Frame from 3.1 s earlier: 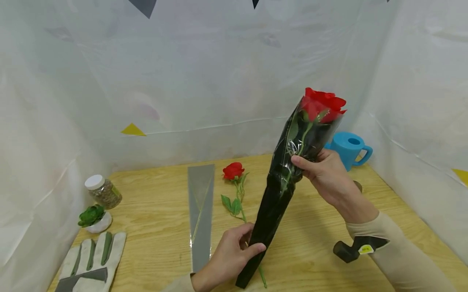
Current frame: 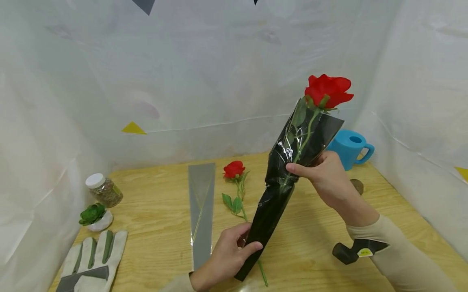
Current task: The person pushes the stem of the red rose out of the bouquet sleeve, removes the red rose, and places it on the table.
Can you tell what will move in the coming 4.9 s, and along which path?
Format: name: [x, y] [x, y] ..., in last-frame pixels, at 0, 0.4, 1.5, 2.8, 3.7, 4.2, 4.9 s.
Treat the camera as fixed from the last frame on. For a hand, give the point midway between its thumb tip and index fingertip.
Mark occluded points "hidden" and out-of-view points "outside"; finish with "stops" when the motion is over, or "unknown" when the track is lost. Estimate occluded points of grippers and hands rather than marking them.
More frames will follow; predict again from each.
large red rose with stem: [327, 92] [330, 92] [313, 87] [296, 77] [308, 71] [288, 83] [321, 112]
black plastic bouquet sleeve: [279, 187] [277, 189] [266, 200] [266, 206] [265, 207] [261, 214] [270, 221]
left hand: [265, 241] [261, 242] [261, 241] [263, 244] [262, 223] [267, 226] [252, 247]
right hand: [292, 162] [294, 157] [276, 183] [285, 193] [273, 189] [265, 195] [307, 139]

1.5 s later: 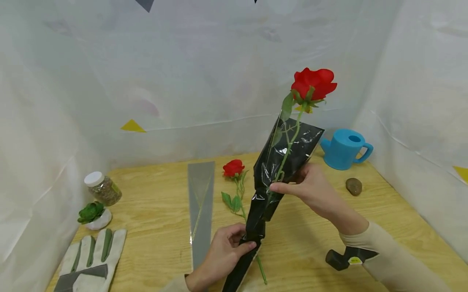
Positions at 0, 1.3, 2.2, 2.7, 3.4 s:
large red rose with stem: [313, 86] [296, 76] [308, 70] [289, 82] [322, 111]
black plastic bouquet sleeve: [265, 199] [265, 205] [265, 206] [260, 213] [270, 219]
left hand: [261, 239] [263, 242] [262, 221] [267, 224] [252, 245]
right hand: [276, 182] [285, 191] [274, 187] [265, 194] [307, 137]

